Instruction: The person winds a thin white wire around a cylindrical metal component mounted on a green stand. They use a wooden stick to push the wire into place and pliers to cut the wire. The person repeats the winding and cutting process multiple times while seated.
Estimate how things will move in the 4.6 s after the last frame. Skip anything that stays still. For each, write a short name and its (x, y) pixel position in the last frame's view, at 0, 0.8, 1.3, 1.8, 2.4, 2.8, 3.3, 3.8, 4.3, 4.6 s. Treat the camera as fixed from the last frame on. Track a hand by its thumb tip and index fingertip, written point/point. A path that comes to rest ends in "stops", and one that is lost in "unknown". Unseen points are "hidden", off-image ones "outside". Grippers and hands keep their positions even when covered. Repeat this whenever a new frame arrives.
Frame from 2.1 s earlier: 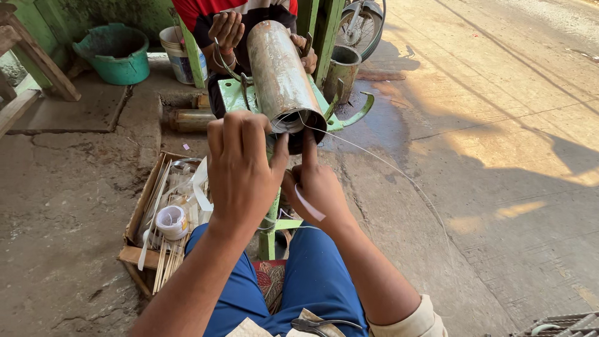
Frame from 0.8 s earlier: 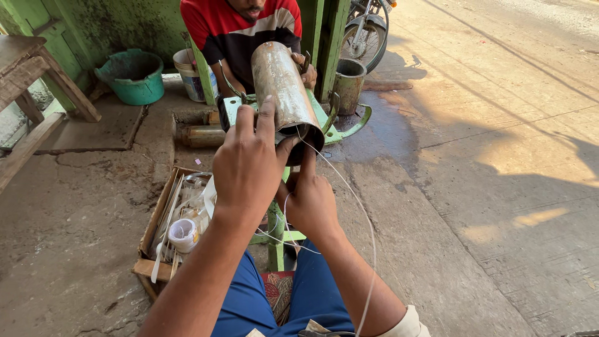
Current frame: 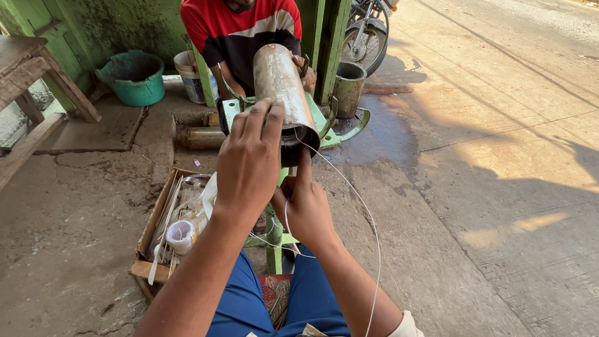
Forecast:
thin white wire: (342, 176) (350, 149) (311, 160) (311, 160) (311, 160) (311, 160) (311, 160) (302, 158) (301, 149) (300, 148)
small white insulation strip: (286, 217) (309, 201) (306, 201) (290, 211) (295, 212) (314, 152) hidden hidden hidden hidden
left hand: (276, 132)/(277, 104) (276, 130)/(278, 115) (276, 172)/(264, 149) (293, 217)/(284, 194) (290, 221)/(287, 207) (289, 226)/(285, 201) (284, 223)/(282, 199) (272, 187)/(279, 169) (270, 182)/(277, 162) (268, 187)/(278, 168)
right hand: (273, 189)/(309, 144) (300, 212)/(310, 169) (321, 215)/(317, 205) (311, 213)/(313, 203) (306, 221)/(306, 211) (317, 161)/(319, 169) (306, 141)/(304, 138) (296, 147)/(297, 126) (304, 152)/(300, 136) (315, 152)/(306, 136)

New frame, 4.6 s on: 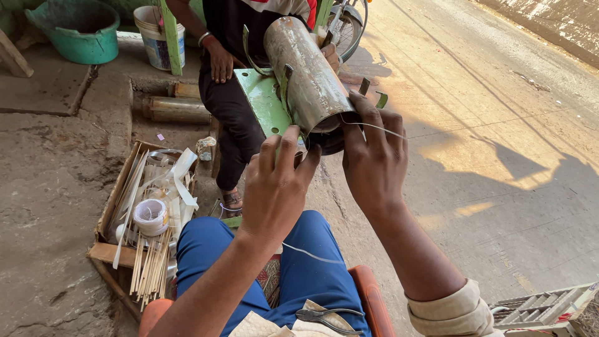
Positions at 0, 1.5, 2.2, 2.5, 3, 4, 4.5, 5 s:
thin white wire: (370, 125) (311, 253) (317, 256) (317, 250) (321, 258) (323, 262) (318, 271) (330, 254)
left hand: (300, 165)/(313, 146) (305, 166)/(313, 148) (306, 168)/(307, 150) (298, 164)/(306, 144) (297, 169)/(308, 148) (293, 171)/(308, 147) (294, 170)/(308, 148) (330, 186)/(322, 167)
right hand: (349, 132)/(344, 115) (335, 123)/(333, 116) (326, 125)/(325, 107) (330, 123)/(331, 114) (333, 124)/(335, 115) (330, 123)/(337, 103) (331, 123)/(330, 115) (363, 170)/(360, 161)

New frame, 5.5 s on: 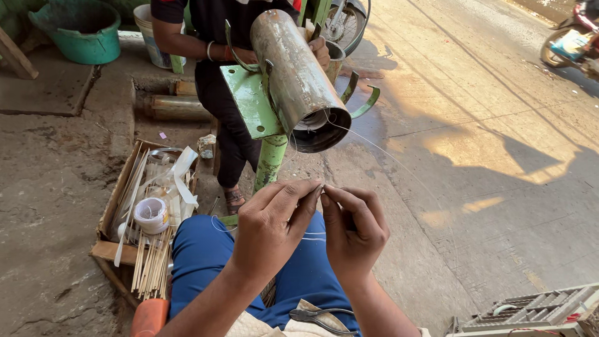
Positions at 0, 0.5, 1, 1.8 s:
thin white wire: (370, 143) (370, 143) (370, 143) (285, 229)
small white insulation strip: (322, 188) (322, 180) (328, 174) hidden
left hand: (317, 195)/(315, 182) (311, 205)/(321, 174) (316, 202)/(315, 183) (270, 213)/(268, 195)
right hand: (327, 196)/(331, 188) (325, 195)/(327, 182) (333, 175)/(341, 173) (321, 114)/(324, 102)

